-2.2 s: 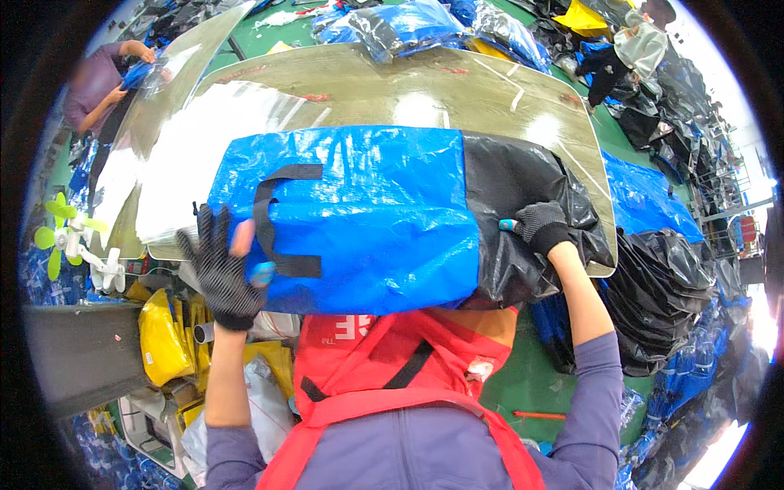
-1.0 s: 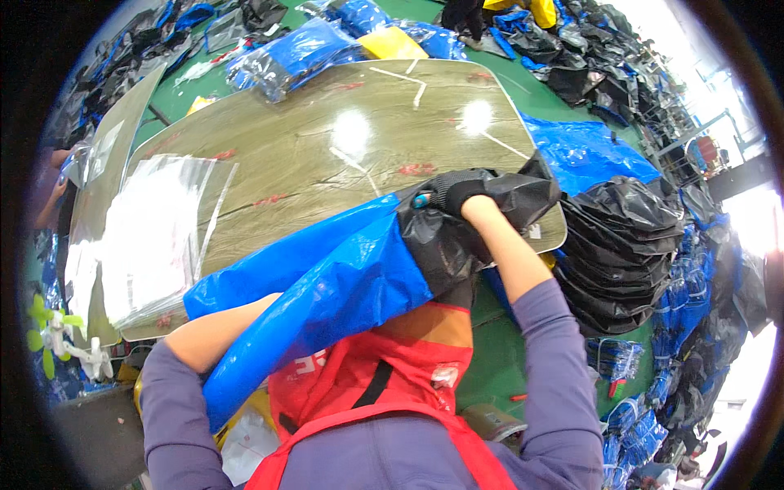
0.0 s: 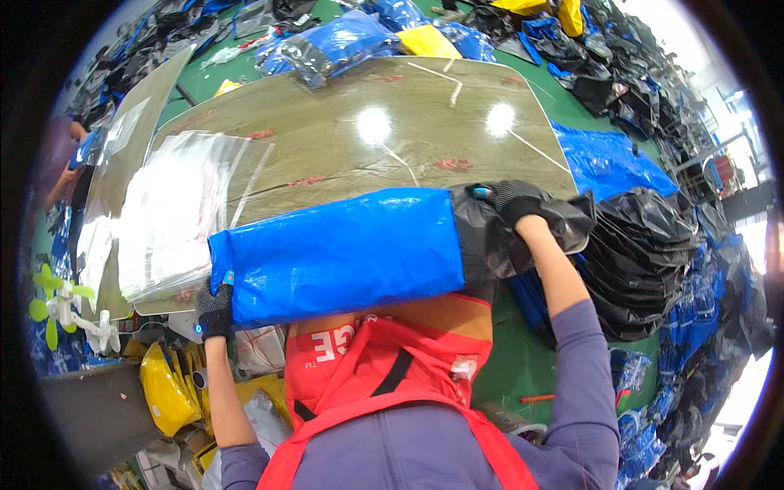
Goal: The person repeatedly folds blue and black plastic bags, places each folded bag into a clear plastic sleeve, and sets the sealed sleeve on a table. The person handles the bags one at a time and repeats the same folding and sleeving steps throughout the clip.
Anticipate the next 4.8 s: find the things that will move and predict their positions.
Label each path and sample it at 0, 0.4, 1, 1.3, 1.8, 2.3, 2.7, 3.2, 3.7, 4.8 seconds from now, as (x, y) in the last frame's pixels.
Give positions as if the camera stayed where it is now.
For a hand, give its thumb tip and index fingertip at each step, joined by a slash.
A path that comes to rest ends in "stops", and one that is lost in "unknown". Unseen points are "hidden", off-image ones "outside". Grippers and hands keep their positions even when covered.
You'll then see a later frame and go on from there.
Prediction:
blue and black plastic bag: (386, 247) (403, 245) (416, 236) (407, 234) (350, 261) (345, 267) (326, 268) (324, 266) (401, 239) (417, 221)
left hand: (226, 278)/(215, 283) (455, 255)/(457, 205) (492, 254)/(485, 203) (495, 250)/(489, 204) (414, 260)/(414, 217) (338, 264)/(341, 237) (214, 316)/(214, 310) (200, 299)/(203, 270) (465, 246)/(461, 215) (327, 236)/(318, 230)
right hand: (477, 190)/(495, 185) (485, 195)/(495, 182) (562, 204)/(586, 198) (538, 236)/(547, 212) (446, 237)/(455, 207) (395, 237)/(417, 195) (328, 258)/(321, 219) (331, 290)/(321, 267) (340, 306)/(332, 290) (465, 241)/(462, 226)

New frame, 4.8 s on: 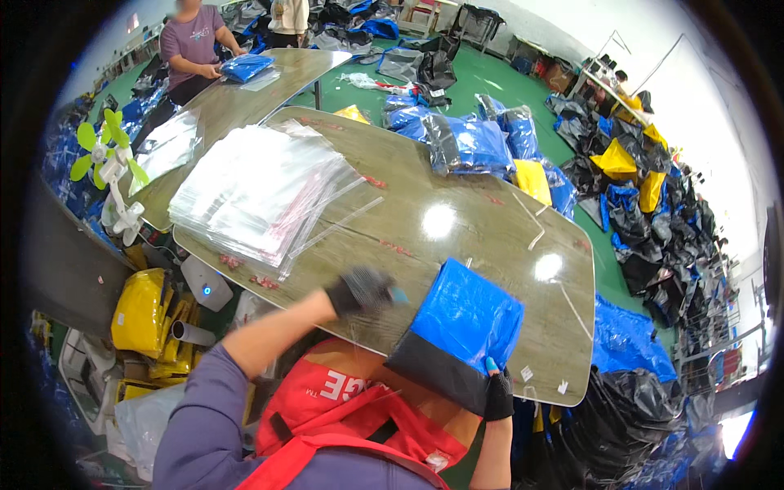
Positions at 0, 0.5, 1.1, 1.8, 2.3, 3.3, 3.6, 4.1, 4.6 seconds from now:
blue and black plastic bag: (459, 328) (481, 336) (457, 375) (458, 374) (362, 376) (361, 378) (358, 387) (364, 394) (370, 394)
clear plastic sleeve: hidden (373, 259) (384, 264) (381, 264) (395, 282) (411, 281) (395, 300) (400, 316) (403, 320)
left hand: (387, 301)/(382, 291) (388, 310)/(381, 301) (387, 304)/(386, 297) (392, 296)/(389, 290) (358, 322)/(357, 318) (334, 302)/(343, 302) (342, 342)/(340, 337) (332, 379)/(333, 372) (338, 373)/(336, 352)
right hand: (490, 362)/(491, 349) (514, 367)/(508, 358) (495, 386)/(499, 371) (499, 384)/(502, 370) (464, 348)/(454, 337) (429, 367)/(429, 373) (431, 393)/(424, 391) (391, 421)/(395, 406) (411, 416)/(413, 398)

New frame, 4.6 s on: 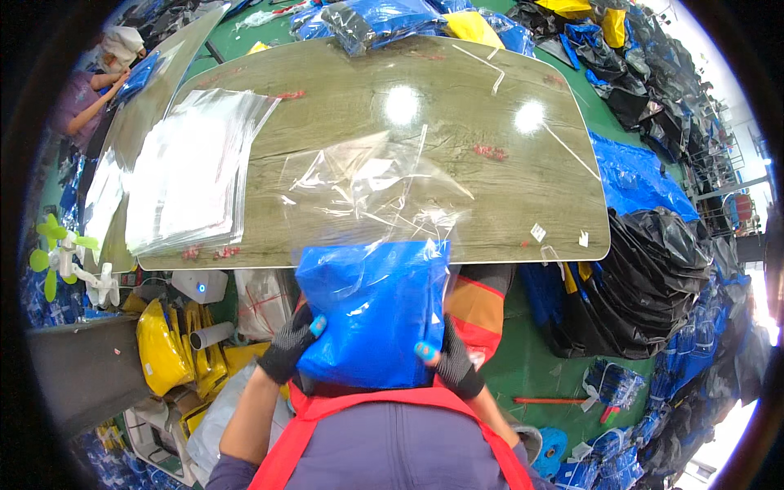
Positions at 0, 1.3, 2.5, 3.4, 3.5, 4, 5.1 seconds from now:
blue and black plastic bag: (372, 315) (389, 311) (373, 307) (378, 322) (382, 321) (380, 318) (390, 317)
clear plastic sleeve: (374, 220) (401, 226) (373, 222) (388, 233) (393, 232) (389, 257) (400, 265)
left hand: (330, 307)/(325, 283) (344, 364)/(322, 310) (342, 333)/(325, 314) (320, 264)/(329, 259) (332, 337)/(335, 307) (326, 332)/(332, 318) (311, 364)/(312, 357)
right hand: (422, 324)/(421, 301) (427, 352)/(437, 317) (407, 334)/(416, 320) (424, 349)/(423, 304) (412, 374)/(415, 332) (416, 387)/(421, 351) (421, 374)/(428, 328)

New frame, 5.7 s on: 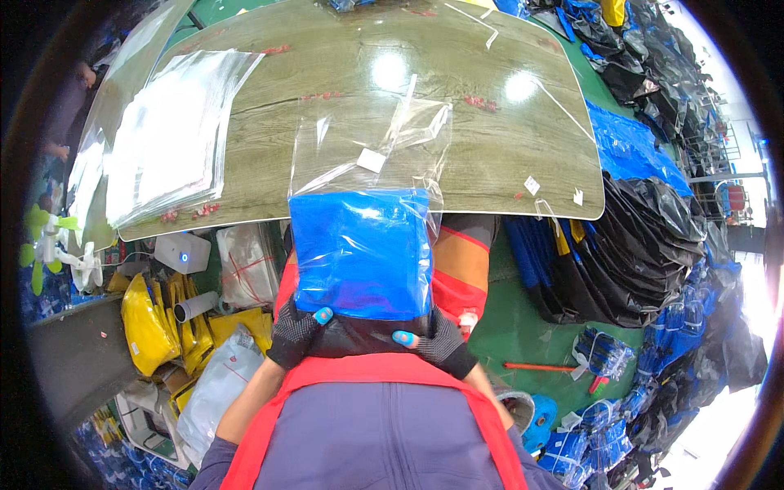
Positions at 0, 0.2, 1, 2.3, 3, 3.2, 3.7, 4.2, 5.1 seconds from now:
blue and black plastic bag: (363, 267) (389, 272) (372, 277) (379, 281) (383, 284) (390, 302) (356, 246) (361, 273) (361, 271)
clear plastic sleeve: (368, 211) (392, 215) (369, 227) (381, 250) (384, 265) (396, 305) (351, 274) (360, 300) (361, 289)
left hand: (327, 318)/(318, 294) (351, 324)/(353, 289) (340, 301)/(336, 260) (330, 274)/(329, 246) (341, 312)/(333, 252) (334, 331)/(357, 293) (321, 228)/(300, 175) (356, 273)/(348, 240) (321, 252)/(312, 246)
right hand: (399, 336)/(407, 309) (431, 261)/(427, 245) (427, 273)/(418, 253) (428, 264)/(426, 241) (447, 295)/(429, 267) (455, 228)/(421, 226) (418, 270)/(461, 149) (377, 272)/(399, 202) (363, 239)/(377, 183)

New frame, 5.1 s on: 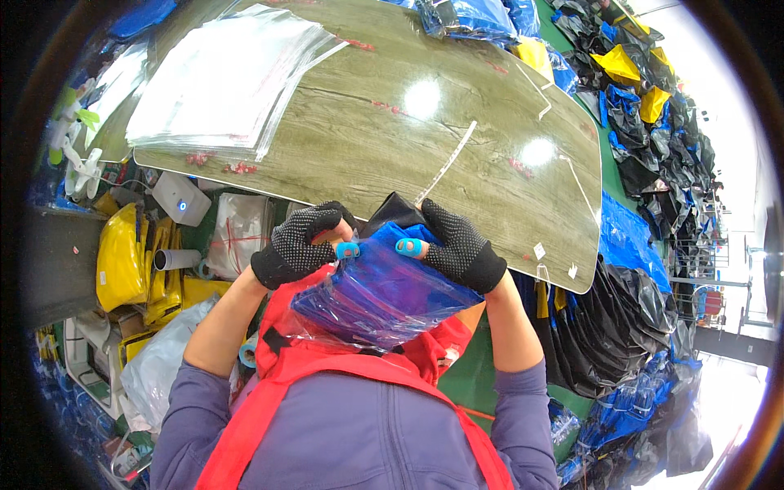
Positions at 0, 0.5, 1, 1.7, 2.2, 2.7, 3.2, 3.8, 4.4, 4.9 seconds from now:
blue and black plastic bag: (385, 282) (378, 290) (372, 271) (367, 273) (366, 268) (369, 269) (395, 259) (376, 257) (390, 266) (382, 261)
clear plastic sleeve: (380, 298) (376, 308) (367, 284) (368, 270) (368, 260) (370, 260) (393, 248) (382, 242) (393, 255) (388, 246)
left hand: (355, 252)/(346, 243) (389, 281)/(394, 211) (343, 210)/(340, 169) (334, 176)/(336, 180) (338, 176)/(345, 181) (332, 150)/(338, 160) (505, 200)/(498, 145) (333, 182)/(344, 173) (362, 181)/(361, 177) (377, 142)/(375, 151)
right hand: (402, 253)/(417, 207) (377, 263)/(373, 215) (454, 244)/(451, 233) (460, 210)/(458, 210) (457, 211)/(443, 210) (469, 189)/(466, 192) (426, 119)/(404, 115) (444, 212)/(436, 208) (468, 196)/(461, 188) (462, 194)/(456, 197)

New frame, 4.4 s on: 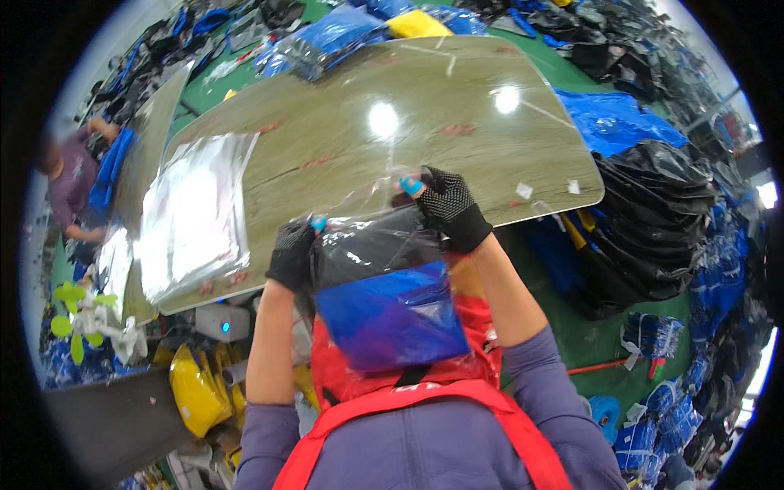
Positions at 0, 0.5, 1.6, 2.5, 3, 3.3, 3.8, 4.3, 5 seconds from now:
blue and black plastic bag: (386, 289) (378, 289) (384, 286) (372, 292) (376, 305) (379, 231) (331, 30) (320, 42) (320, 42)
clear plastic sleeve: (383, 279) (377, 274) (382, 263) (372, 290) (376, 302) (380, 224) (330, 31) (320, 42) (320, 42)
left hand: (325, 235)/(325, 232) (311, 200)/(319, 206) (314, 200)/(320, 186) (281, 269)/(293, 260) (352, 286)/(321, 250) (323, 207)/(332, 206) (357, 82)/(363, 54) (320, 66)/(321, 54) (537, 289)/(540, 269)
right hand: (406, 193)/(400, 189) (410, 192)/(410, 197) (323, 185)/(330, 176) (451, 245)/(429, 242) (408, 283)/(420, 237) (555, 302)/(568, 292) (488, 302)/(496, 299) (477, 285)/(483, 288) (631, 178)/(638, 169)

